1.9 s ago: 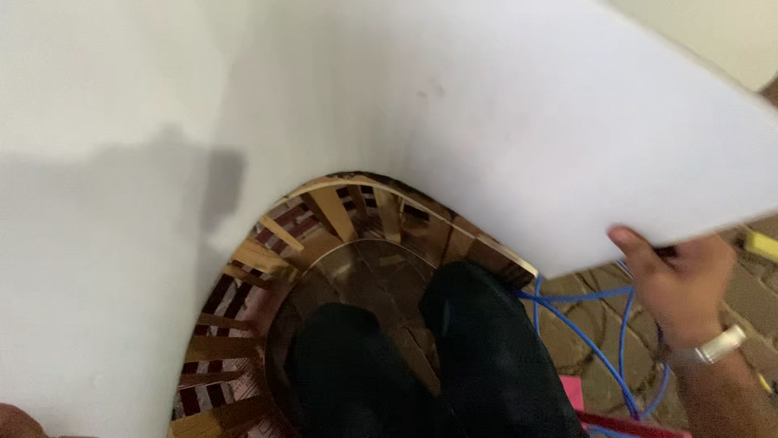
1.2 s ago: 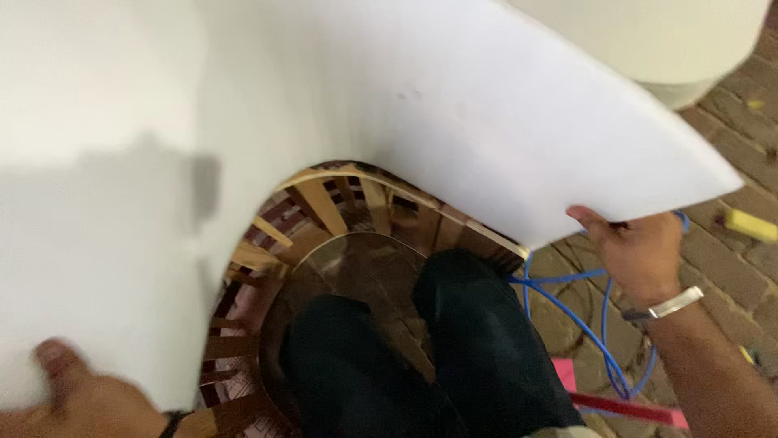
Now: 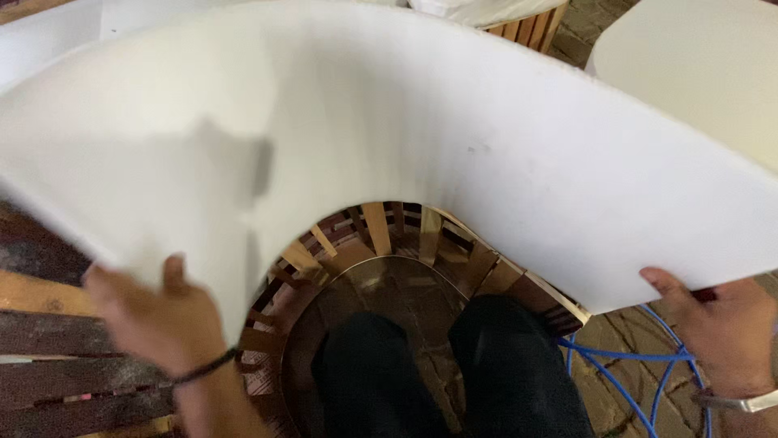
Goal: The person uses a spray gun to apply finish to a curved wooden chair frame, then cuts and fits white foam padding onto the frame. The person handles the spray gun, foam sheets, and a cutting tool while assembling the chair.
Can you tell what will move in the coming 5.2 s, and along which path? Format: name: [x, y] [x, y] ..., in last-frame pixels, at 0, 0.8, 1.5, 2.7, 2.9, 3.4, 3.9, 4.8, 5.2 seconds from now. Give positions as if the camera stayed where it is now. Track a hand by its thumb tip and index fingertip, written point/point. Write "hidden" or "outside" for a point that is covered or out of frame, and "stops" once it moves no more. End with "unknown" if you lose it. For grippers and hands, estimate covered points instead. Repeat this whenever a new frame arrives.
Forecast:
large white foam padding sheet: [377, 109] [362, 112] [357, 100] [377, 98] [376, 100] [364, 100] [342, 89] [358, 90] [361, 99]
left hand: [163, 257]/[89, 262] [149, 222]/[77, 217] [140, 207]/[72, 210] [260, 86]/[206, 16] [287, 101]/[236, 23] [275, 200]/[265, 149] [269, 209]/[253, 156] [209, 179]/[146, 78] [207, 188]/[152, 99]
right hand: [650, 281]/[675, 289] [396, 205]/[394, 187] [349, 203]/[338, 192] [398, 111]/[402, 89] [426, 160]/[434, 109] [408, 180]/[415, 132] [407, 200]/[406, 150] [278, 136]/[230, 30] [312, 122]/[246, 60]

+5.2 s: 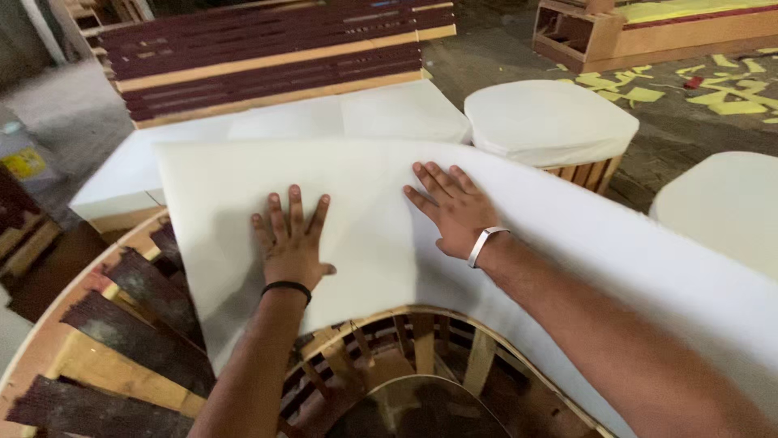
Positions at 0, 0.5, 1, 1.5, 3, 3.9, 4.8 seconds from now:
large white foam padding sheet: [480, 225] [445, 242] [460, 247] [451, 208] [418, 204] [259, 140] hidden
left hand: [336, 271]/[326, 197] [387, 251]/[369, 222] [406, 279]/[422, 287] [471, 303]/[457, 321] [543, 278]/[519, 299] unknown
right hand: [442, 239]/[407, 185] [487, 287]/[483, 242] [514, 217]/[506, 223] [487, 249]/[487, 259] [483, 202]/[483, 209] unknown

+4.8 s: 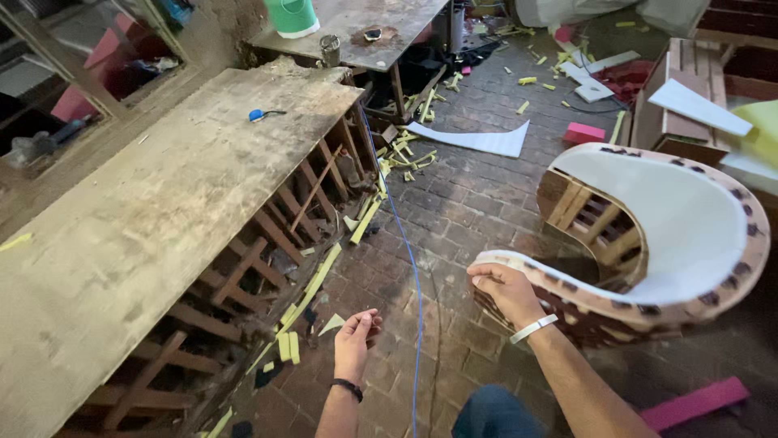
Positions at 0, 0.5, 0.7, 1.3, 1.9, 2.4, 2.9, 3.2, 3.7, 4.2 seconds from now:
long metal cutting blade: hidden hidden hidden hidden outside outside outside outside outside [473, 29]
left hand: [367, 316]/[375, 312] [409, 224]/[409, 218] [410, 188]/[409, 184] [383, 90]/[385, 90] [415, 23]/[415, 23] [422, 15]/[422, 13] [422, 11]/[423, 7] [409, 17]/[408, 19] [480, 45]/[481, 44] [444, 88]/[447, 87]
right hand: [477, 283]/[471, 275] [487, 183]/[482, 179] [478, 140]/[474, 139] [448, 61]/[448, 61] outside outside outside [482, 8]/[484, 11] [494, 44]/[494, 53] [430, 111]/[435, 118]

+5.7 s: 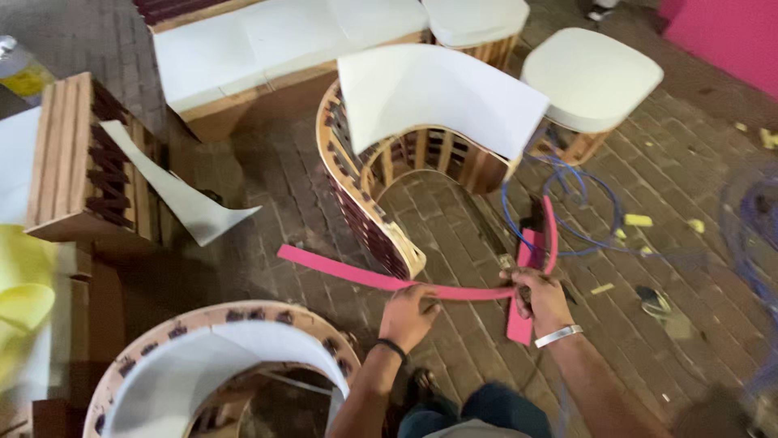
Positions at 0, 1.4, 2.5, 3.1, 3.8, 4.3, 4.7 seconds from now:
large white foam padding sheet: [444, 95] [444, 95] [468, 81] [479, 107] [474, 108] [478, 113] [479, 116]
long metal cutting blade: [489, 237] hidden [451, 39] [456, 67] [458, 82] [455, 75] [459, 51]
left hand: [435, 307]/[432, 293] [335, 62]/[339, 60] [408, 92]/[419, 104] [424, 111]/[425, 124] [421, 116]/[422, 128] [422, 119]/[422, 129] [425, 125]/[424, 135]
right hand: [517, 274]/[504, 276] [405, 97]/[409, 100] [420, 105]/[423, 115] [429, 120]/[428, 130] [419, 124]/[417, 128] [416, 117]/[415, 121] [413, 98]/[413, 102]

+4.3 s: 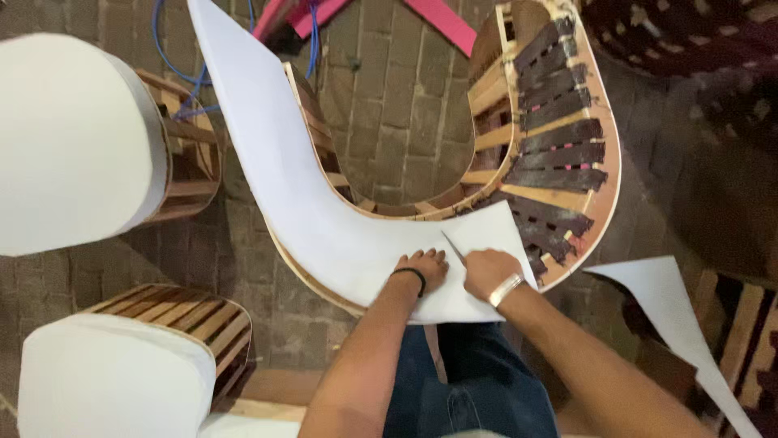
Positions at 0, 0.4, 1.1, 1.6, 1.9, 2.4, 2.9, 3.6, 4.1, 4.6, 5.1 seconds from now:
large white foam padding sheet: [310, 219] [308, 220] [303, 219] [304, 221] [316, 224] [322, 221] [317, 222] [314, 210] [375, 217] [388, 215] [405, 187]
long metal cutting blade: [456, 249] [469, 268] [506, 220] [450, 153] [489, 101] [514, 31] outside outside outside outside outside
white foam wedge offcut: hidden hidden hidden [469, 211] [489, 181] [479, 47] [758, 112] [725, 222] outside [723, 323] [761, 327]
left hand: [443, 267]/[442, 255] [440, 256]/[438, 246] [435, 259]/[427, 247] [431, 263]/[429, 249] [438, 266]/[435, 254] [443, 272]/[440, 261] [436, 265]/[434, 254] [444, 263]/[439, 249] [493, 282]/[486, 261] [500, 263]/[488, 263] [634, 303]/[628, 297]
right hand: [470, 271]/[470, 268] [490, 299]/[484, 295] [511, 281]/[499, 281] [478, 183]/[488, 202] [525, 135]/[518, 142] [560, 91]/[547, 92] [733, 227]/[725, 218] [734, 296]/[726, 288] [745, 361]/[742, 353] [740, 425]/[741, 416] [774, 437]/outside

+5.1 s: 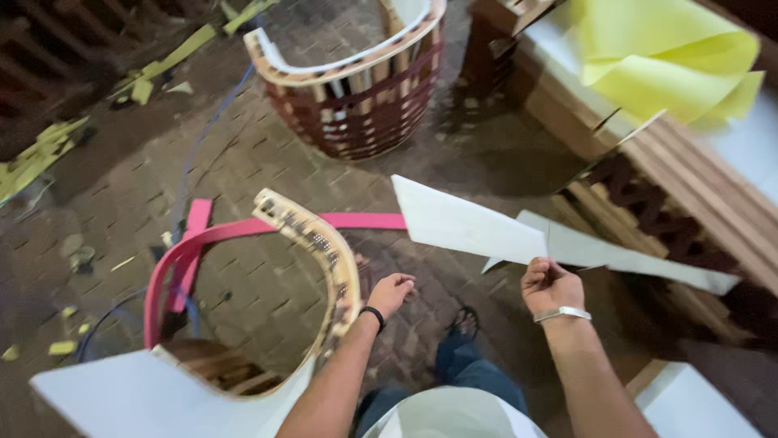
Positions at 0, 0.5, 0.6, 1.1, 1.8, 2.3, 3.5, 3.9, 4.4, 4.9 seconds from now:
long metal cutting blade: [548, 243] [647, 147] [657, 121] outside outside outside outside outside outside outside
white foam wedge offcut: [462, 223] [532, 181] [547, 154] [592, 37] outside outside hidden hidden hidden hidden
left hand: [410, 283]/[413, 280] [437, 257]/[438, 255] [437, 242]/[438, 240] [447, 139]/[448, 139] [431, 10]/[432, 12] outside outside outside outside outside
right hand: [550, 263]/[549, 262] [609, 199]/[600, 196] [612, 177]/[604, 175] [625, 45]/[622, 43] outside outside outside outside outside outside

